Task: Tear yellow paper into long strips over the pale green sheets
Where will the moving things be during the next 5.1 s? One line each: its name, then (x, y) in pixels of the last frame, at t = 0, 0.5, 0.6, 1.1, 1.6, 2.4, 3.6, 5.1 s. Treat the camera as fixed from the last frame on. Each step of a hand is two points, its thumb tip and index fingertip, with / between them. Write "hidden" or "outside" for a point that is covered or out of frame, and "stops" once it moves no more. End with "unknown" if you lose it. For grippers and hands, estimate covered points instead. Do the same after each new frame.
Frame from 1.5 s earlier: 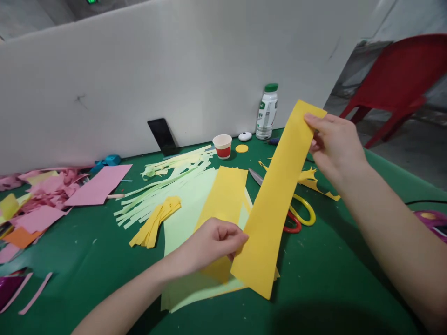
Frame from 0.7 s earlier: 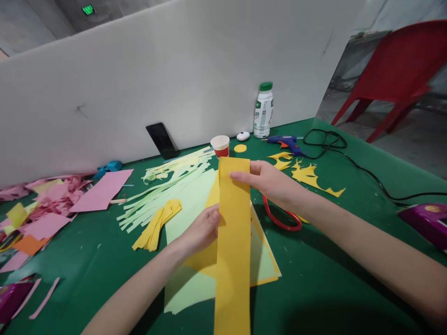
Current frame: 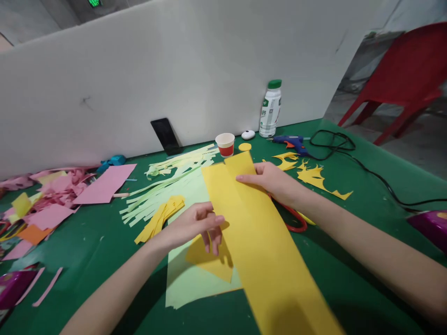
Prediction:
long yellow paper strip: (251, 244) (238, 255) (236, 253) (235, 247) (232, 237) (221, 223) (217, 219) (217, 215)
left hand: (229, 218)/(225, 223) (218, 212)/(206, 235) (216, 211)/(206, 234) (221, 225)/(222, 233) (212, 212)/(206, 237) (210, 211)/(205, 231) (210, 210)/(202, 233) (216, 223)/(204, 240)
right hand: (234, 181)/(235, 181) (227, 198)/(234, 209) (228, 197)/(236, 208) (230, 196)/(238, 207) (236, 193)/(238, 202) (236, 193)/(238, 199) (231, 196)/(235, 203) (235, 196)/(236, 202)

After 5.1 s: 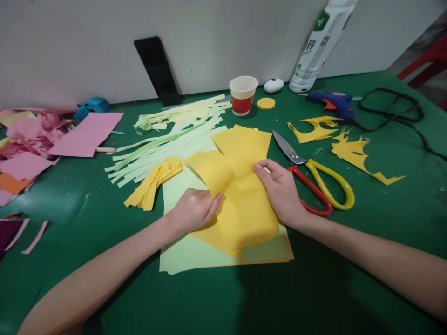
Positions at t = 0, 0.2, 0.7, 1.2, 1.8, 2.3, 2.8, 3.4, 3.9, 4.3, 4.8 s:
long yellow paper strip: (225, 186) (221, 186) (220, 182) (217, 178) (220, 173) (215, 172) (203, 173) (225, 197) (241, 248) (244, 234) (230, 213)
second yellow paper strip: hidden hidden hidden hidden hidden hidden (254, 152) (210, 176) stops
left hand: (222, 196)/(205, 214) (223, 193)/(204, 213) (219, 185)/(206, 213) (224, 193)/(205, 213) (226, 198)/(209, 214) (229, 204)/(209, 216) (220, 197)/(209, 216) (238, 231)/(226, 252) (250, 310)/outside (202, 322)/outside (219, 170)/(240, 168)
right hand: (254, 165)/(253, 172) (253, 164)/(253, 173) (257, 161)/(257, 171) (256, 161)/(257, 171) (257, 161)/(258, 170) (254, 165)/(257, 176) (266, 156)/(263, 166) (250, 163)/(245, 197) (235, 210)/(271, 246) (275, 143)/(281, 148) (277, 172)/(269, 181)

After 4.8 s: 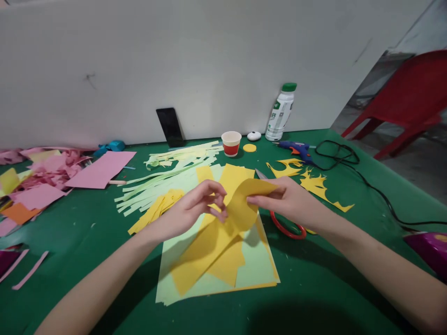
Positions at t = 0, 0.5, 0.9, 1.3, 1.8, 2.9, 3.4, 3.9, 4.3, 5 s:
long yellow paper strip: (220, 228) (228, 244) (224, 269) (223, 271) (196, 259) (221, 272) (218, 274) (223, 273) (223, 271) (226, 271)
left hand: (214, 200)/(226, 199) (248, 222)/(277, 220) (250, 201)/(271, 216) (266, 218)/(260, 218) (271, 216)/(285, 254) (259, 207)/(258, 217) (255, 213)/(256, 217) (255, 217)/(255, 217) (253, 216)/(253, 224) (254, 215)/(252, 226)
right hand: (245, 201)/(243, 207) (254, 217)/(250, 223) (261, 209)/(257, 209) (263, 202)/(246, 208) (252, 214)/(257, 211) (251, 213)/(259, 219) (250, 216)/(259, 219) (255, 214)/(257, 224) (255, 219)/(257, 225) (255, 214)/(257, 224)

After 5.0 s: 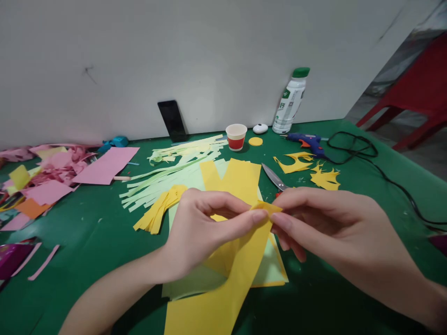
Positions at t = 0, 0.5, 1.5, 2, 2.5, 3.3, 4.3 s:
long yellow paper strip: (234, 279) (230, 279) (231, 279) (231, 278) (228, 278) (233, 252) (220, 263)
left hand: (264, 215)/(262, 229) (263, 217)/(263, 224) (265, 218)/(265, 221) (267, 218)/(268, 219) (267, 218)/(266, 219) (268, 213)/(264, 232) (269, 243)/(251, 255)
right hand: (266, 216)/(269, 227) (265, 218)/(266, 226) (259, 224)/(275, 232) (261, 234)/(272, 226) (259, 233)/(274, 228) (261, 215)/(275, 220) (276, 223)/(288, 232)

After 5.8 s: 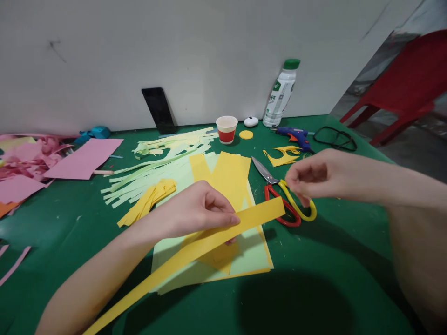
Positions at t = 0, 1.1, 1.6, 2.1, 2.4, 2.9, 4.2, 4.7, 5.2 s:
long yellow paper strip: (203, 246) (219, 251) (223, 244) (232, 231) (242, 224) (236, 201) (265, 168) (310, 159) (299, 195)
left hand: (244, 222)/(232, 241) (252, 236)/(254, 271) (229, 242)/(238, 276) (221, 238)/(225, 271) (225, 238)/(226, 261) (239, 230)/(247, 251) (238, 239)/(251, 282) (220, 218)/(225, 248) (224, 222)/(225, 219)
right hand: (286, 194)/(292, 200) (273, 207)/(303, 221) (285, 193)/(307, 216) (296, 134)/(276, 164) (237, 236)/(229, 234) (221, 224)/(220, 227) (251, 193)/(252, 191) (242, 189)/(277, 208) (227, 207)/(245, 228)

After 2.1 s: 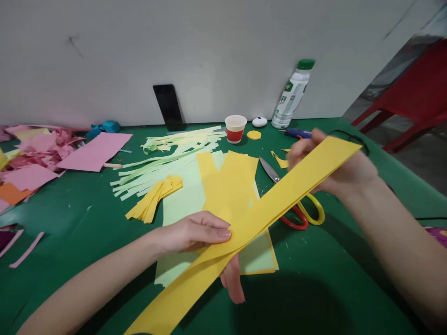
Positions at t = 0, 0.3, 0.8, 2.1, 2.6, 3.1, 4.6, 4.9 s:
long yellow paper strip: (244, 228) (254, 221) (247, 199) (280, 167) (330, 159) (315, 195) (311, 232) (313, 221)
left hand: (234, 233)/(237, 266) (237, 235)/(237, 257) (249, 228)/(257, 249) (249, 236)/(262, 279) (231, 214)/(236, 244) (235, 219)/(236, 216) (222, 205)/(220, 204) (209, 182)/(210, 187)
right hand: (315, 133)/(291, 163) (249, 232)/(241, 230) (231, 221)/(229, 223) (265, 191)/(264, 190) (255, 187)/(290, 208) (239, 204)/(257, 225) (242, 205)/(254, 228) unknown

